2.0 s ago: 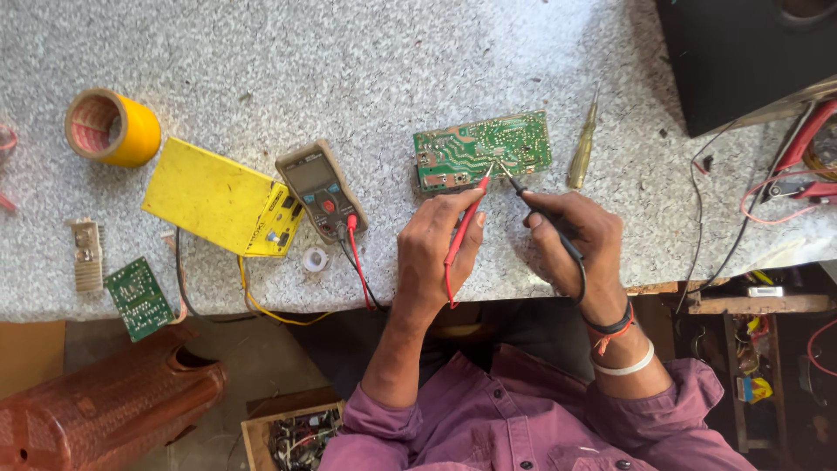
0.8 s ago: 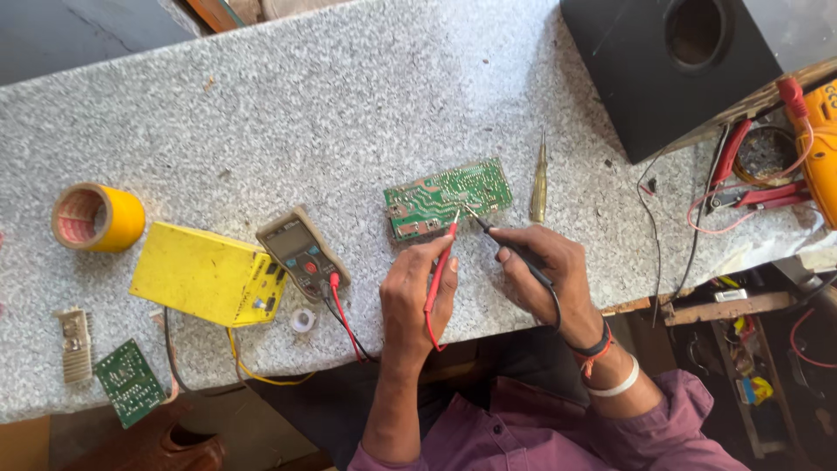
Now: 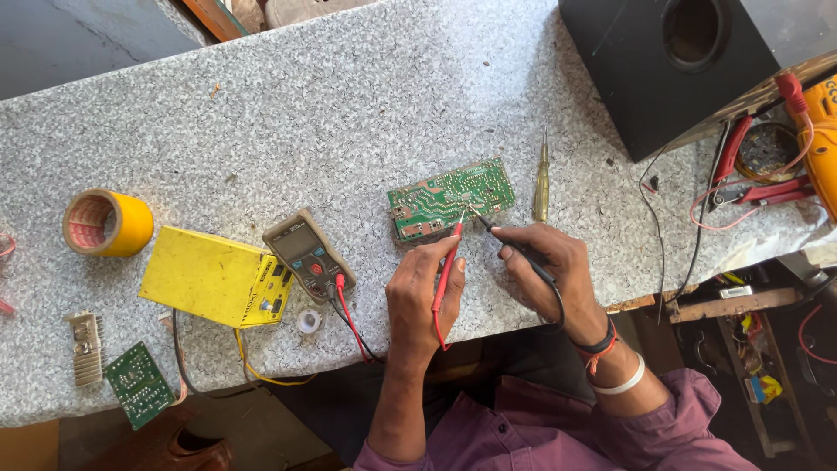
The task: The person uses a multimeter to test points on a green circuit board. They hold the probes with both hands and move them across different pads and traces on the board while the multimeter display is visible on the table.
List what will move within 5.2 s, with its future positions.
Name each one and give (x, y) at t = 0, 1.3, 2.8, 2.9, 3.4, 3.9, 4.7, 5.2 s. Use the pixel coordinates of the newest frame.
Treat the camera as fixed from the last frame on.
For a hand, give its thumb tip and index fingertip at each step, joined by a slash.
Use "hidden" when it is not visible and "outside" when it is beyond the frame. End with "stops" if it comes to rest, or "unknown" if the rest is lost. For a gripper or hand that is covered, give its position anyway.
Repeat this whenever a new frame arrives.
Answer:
black multimeter probe: (515, 247) (513, 248) (514, 252) (513, 253) (526, 251) (538, 256) stops
left hand: (463, 259)/(454, 237) (462, 261)/(453, 238) (452, 258)/(440, 221) (451, 259)/(441, 221) (456, 257)/(448, 224) (460, 264)/(457, 236) (462, 262)/(457, 232) (464, 265)/(460, 240)
right hand: (506, 253)/(498, 231) (505, 253)/(496, 229) (502, 255)/(494, 233) (500, 257)/(492, 234) (516, 253)/(506, 235) (532, 248)/(517, 238) stops

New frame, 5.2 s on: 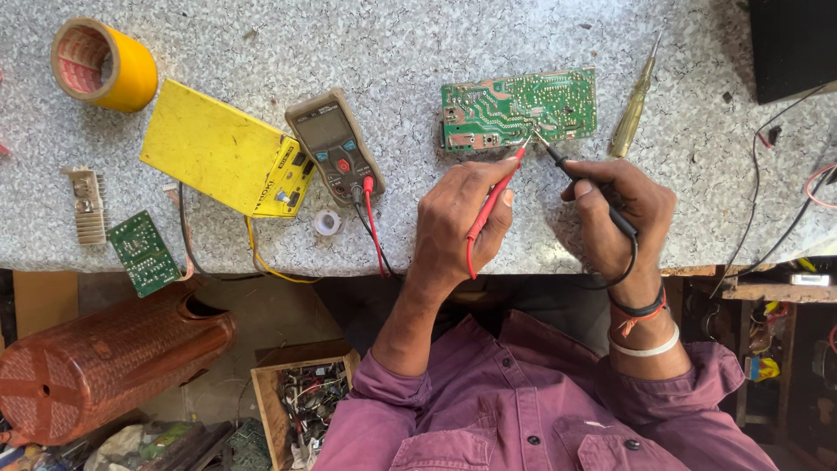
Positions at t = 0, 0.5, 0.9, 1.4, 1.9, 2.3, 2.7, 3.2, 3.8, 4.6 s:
black multimeter probe: (592, 191) (595, 194) (596, 194) (593, 194) (598, 191) (592, 185) (604, 203) (599, 202) (599, 197) (585, 194)

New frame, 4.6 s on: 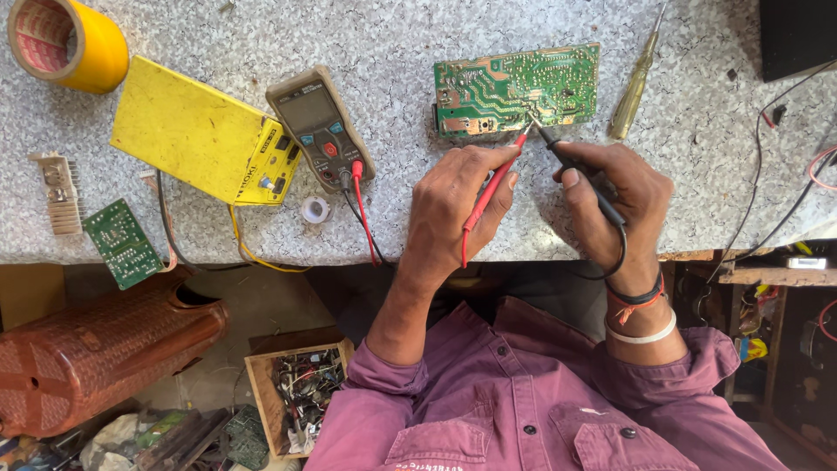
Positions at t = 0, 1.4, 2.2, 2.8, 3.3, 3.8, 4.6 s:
right hand: (571, 170)/(567, 150) (589, 171)/(577, 153) (562, 171)/(556, 145) (572, 168)/(568, 145) (564, 175)/(559, 152) (561, 181)/(555, 156) (568, 177)/(561, 153)

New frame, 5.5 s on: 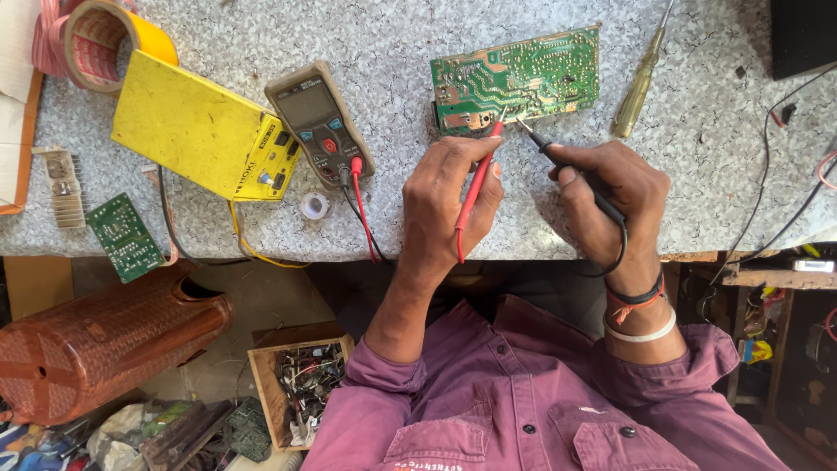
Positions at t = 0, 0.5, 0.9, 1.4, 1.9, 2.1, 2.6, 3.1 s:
red multimeter probe: (479, 177) (481, 179) (494, 187) (511, 143) stops
black multimeter probe: (577, 178) (573, 170) (595, 168) (605, 118) (610, 116) (612, 115) (608, 124) (607, 125)
left hand: (498, 167)/(495, 139) (499, 168)/(498, 144) (516, 167)/(511, 134) (530, 142)/(528, 111) (536, 139)/(529, 111) stops
right hand: (571, 171)/(559, 149) (561, 165)/(555, 140) (576, 156)/(570, 135) (605, 125)/(599, 106) (609, 123)/(603, 103) (608, 120)/(605, 100) (604, 127)/(599, 111) (603, 129)/(599, 110)

